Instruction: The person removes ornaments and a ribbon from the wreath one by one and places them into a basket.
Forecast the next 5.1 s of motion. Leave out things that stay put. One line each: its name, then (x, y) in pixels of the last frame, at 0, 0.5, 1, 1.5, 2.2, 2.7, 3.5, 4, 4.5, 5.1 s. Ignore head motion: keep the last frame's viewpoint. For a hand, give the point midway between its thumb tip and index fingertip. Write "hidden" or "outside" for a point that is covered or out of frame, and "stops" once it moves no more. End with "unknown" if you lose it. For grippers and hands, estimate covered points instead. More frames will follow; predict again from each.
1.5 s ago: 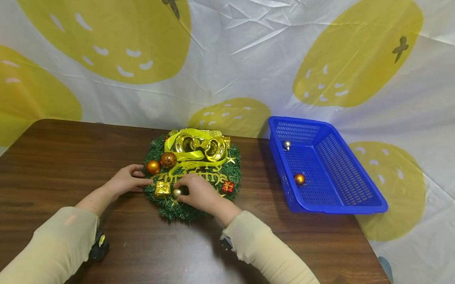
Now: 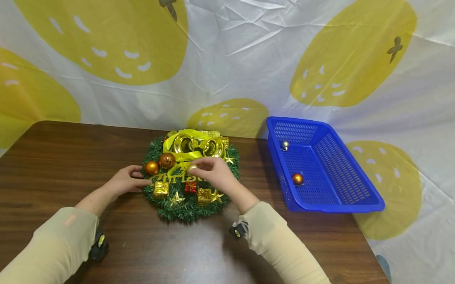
small gold ball ornament: (193, 168) (205, 160) (223, 152) (236, 147) (267, 138) (289, 137) (298, 152) (291, 168) hidden hidden
right hand: (194, 167) (206, 159) (223, 150) (237, 145) (267, 135) (288, 135) (295, 149) (295, 151) (282, 132) (251, 124)

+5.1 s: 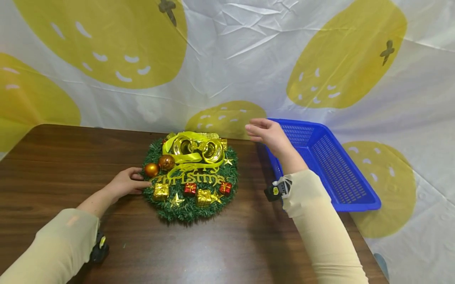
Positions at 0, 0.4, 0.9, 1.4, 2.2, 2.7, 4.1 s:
shiny bronze ball ornament: (166, 163) (166, 163) (166, 163) (166, 163) (165, 162) (165, 162) (167, 149)
right hand: (250, 125) (227, 129) (206, 133) (187, 141) (172, 152) (169, 158) (171, 147)

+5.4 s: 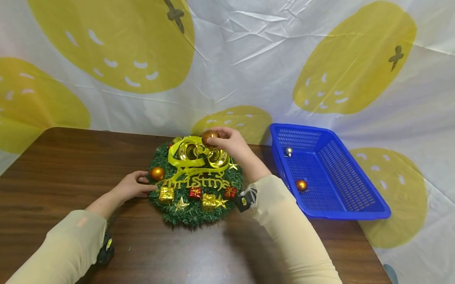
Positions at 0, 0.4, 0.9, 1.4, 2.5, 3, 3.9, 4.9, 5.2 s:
shiny bronze ball ornament: (210, 139) (223, 137) (238, 136) (257, 135) (299, 144) (303, 153) (296, 176) stops
right hand: (212, 136) (224, 133) (238, 133) (257, 132) (296, 139) (302, 150) (293, 141) (236, 128) (214, 132)

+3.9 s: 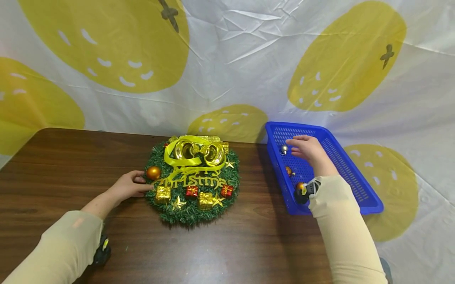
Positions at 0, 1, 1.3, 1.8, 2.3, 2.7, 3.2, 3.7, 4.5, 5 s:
matte orange ball ornament: (154, 173) (154, 173) (154, 173) (154, 173) (154, 173) (154, 173) (153, 172) (152, 173) (160, 163) (171, 152)
right hand: (288, 139) (231, 127) (210, 131) (180, 142) (168, 154) (162, 161) (157, 168) (157, 170) (163, 161) (174, 150)

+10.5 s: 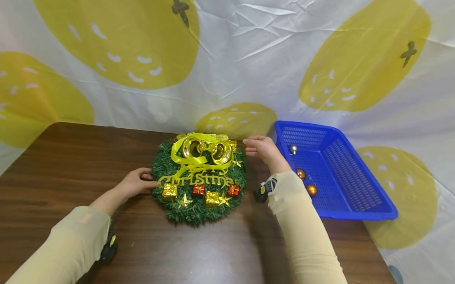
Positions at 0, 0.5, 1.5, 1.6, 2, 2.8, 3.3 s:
yellow satin ribbon: (194, 160) (194, 160) (199, 160) (199, 160) (211, 136) (220, 130) (229, 126)
right hand: (248, 141) (236, 150) (237, 153) (239, 150) (245, 138) (257, 125) (270, 117)

